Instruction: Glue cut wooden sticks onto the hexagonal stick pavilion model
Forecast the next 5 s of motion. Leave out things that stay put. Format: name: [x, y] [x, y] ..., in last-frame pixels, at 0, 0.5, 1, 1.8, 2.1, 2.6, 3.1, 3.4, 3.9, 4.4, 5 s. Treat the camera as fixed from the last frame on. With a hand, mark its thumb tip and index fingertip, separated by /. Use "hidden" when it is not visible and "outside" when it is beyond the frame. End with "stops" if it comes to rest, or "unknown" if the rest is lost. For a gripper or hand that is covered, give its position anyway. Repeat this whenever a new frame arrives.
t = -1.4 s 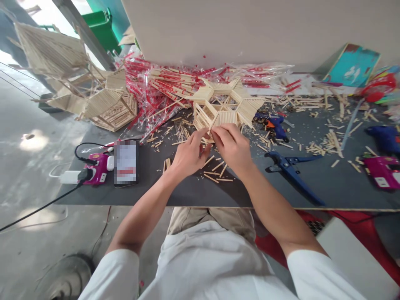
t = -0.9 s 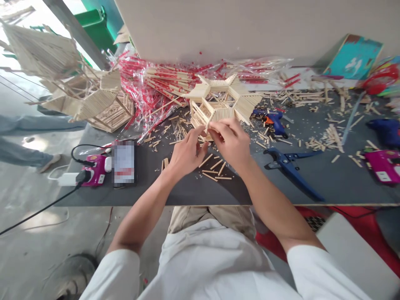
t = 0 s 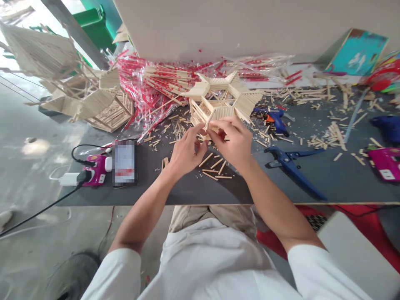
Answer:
left hand: [205, 143]/[205, 125] [206, 144]/[207, 124] [206, 145]/[207, 123] [205, 146]/[206, 123] [206, 145]/[207, 122] [205, 145]/[203, 122] [205, 146]/[204, 126] [204, 146]/[204, 125] [206, 146]/[208, 131] [207, 146]/[209, 135] [207, 147]/[211, 142]
right hand: [212, 131]/[210, 125] [213, 128]/[209, 125] [213, 128]/[211, 123] [212, 128]/[212, 123] [213, 126]/[212, 123] [226, 129]/[226, 116] [222, 130]/[226, 110] [217, 125]/[215, 108] [228, 106]/[226, 105] [228, 102]/[227, 107] [266, 63]/[244, 81]

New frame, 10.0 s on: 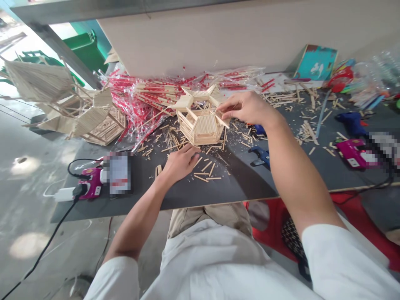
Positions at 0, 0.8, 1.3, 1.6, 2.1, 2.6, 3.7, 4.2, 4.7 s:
left hand: [197, 155]/[201, 152] [197, 155]/[201, 152] [197, 154]/[200, 152] [193, 153]/[197, 152] [188, 154]/[192, 152] [186, 153]/[189, 151] [186, 153]/[189, 151] [183, 152]/[186, 150] [185, 153]/[186, 142]
right hand: [217, 115]/[218, 110] [222, 108]/[223, 106] [217, 115]/[222, 115] [230, 114]/[232, 114] [215, 115]/[218, 114] [222, 101]/[223, 100] [228, 98]/[223, 94] unknown

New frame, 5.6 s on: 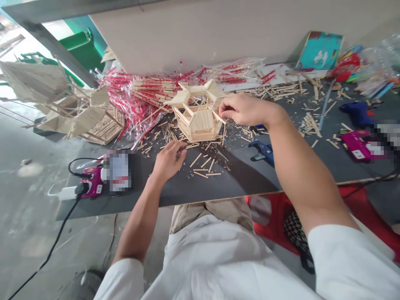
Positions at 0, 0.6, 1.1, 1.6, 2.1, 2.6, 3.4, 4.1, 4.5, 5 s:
short cut wooden stick: hidden hidden hidden [195, 160] [195, 160] [195, 160] [195, 160] [197, 141] [196, 139] [195, 150]
left hand: [185, 150]/[187, 146] [183, 149]/[186, 145] [185, 150]/[188, 149] [197, 158]/[197, 152] [164, 145]/[167, 142] [176, 163]/[172, 150] [166, 150]/[167, 141] [183, 143]/[187, 141] [193, 134]/[195, 136] [171, 141]/[172, 140]
right hand: [221, 117]/[224, 118] [216, 115]/[218, 114] [219, 106]/[226, 112] [231, 135]/[234, 134] [213, 134]/[220, 132] [209, 130]/[217, 125] [199, 155]/[199, 155] [195, 140]/[198, 141] [196, 136]/[198, 139] [193, 154]/[198, 150]

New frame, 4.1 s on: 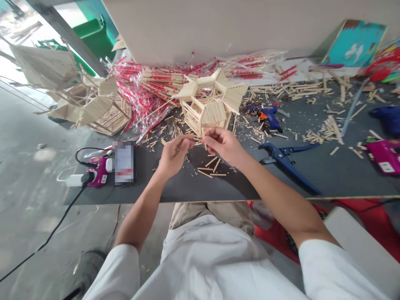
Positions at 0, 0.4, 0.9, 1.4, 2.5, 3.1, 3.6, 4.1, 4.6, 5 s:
short cut wooden stick: [204, 140] [203, 138] [201, 149] [199, 158] stops
cut wooden stick: hidden hidden hidden [180, 134] [200, 141] [202, 147] [204, 147] [204, 149] [189, 150] [180, 142]
left hand: [189, 141]/[193, 138] [200, 132]/[202, 133] [176, 137]/[178, 136] [178, 138]/[181, 139] [199, 140]/[200, 141] [205, 135]/[207, 139] [205, 129]/[207, 136] [205, 127]/[208, 135] [196, 128]/[200, 136] [185, 140]/[184, 140]
right hand: [202, 138]/[204, 139] [203, 134]/[205, 137] [199, 152]/[204, 149] [199, 152]/[202, 151] [204, 148]/[204, 152] [201, 155]/[203, 161] [203, 151]/[205, 160] [234, 107]/[235, 100] [221, 108]/[220, 108] [223, 108]/[222, 109]

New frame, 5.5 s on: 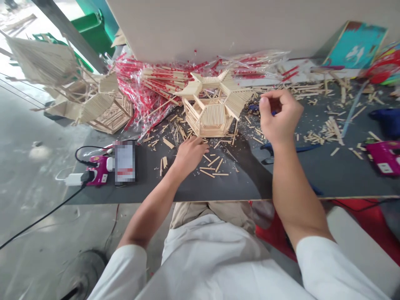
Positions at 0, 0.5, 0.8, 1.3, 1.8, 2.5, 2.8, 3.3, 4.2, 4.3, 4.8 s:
left hand: [207, 150]/[207, 150] [206, 148]/[205, 147] [203, 146]/[204, 144] [203, 146]/[204, 147] [204, 147]/[204, 147] [204, 142]/[207, 138] [199, 139]/[198, 138] [200, 135]/[199, 131] [202, 131]/[201, 131] [207, 130]/[204, 131] [208, 125]/[200, 124]
right hand: [265, 98]/[260, 100] [202, 125]/[197, 123] [203, 122]/[200, 124] [208, 122]/[204, 123] [203, 126]/[206, 129] [206, 121]/[207, 120] [205, 121]/[200, 120] [204, 126]/[203, 127] [203, 125]/[202, 128] [204, 125]/[202, 128] [211, 118]/[208, 121]

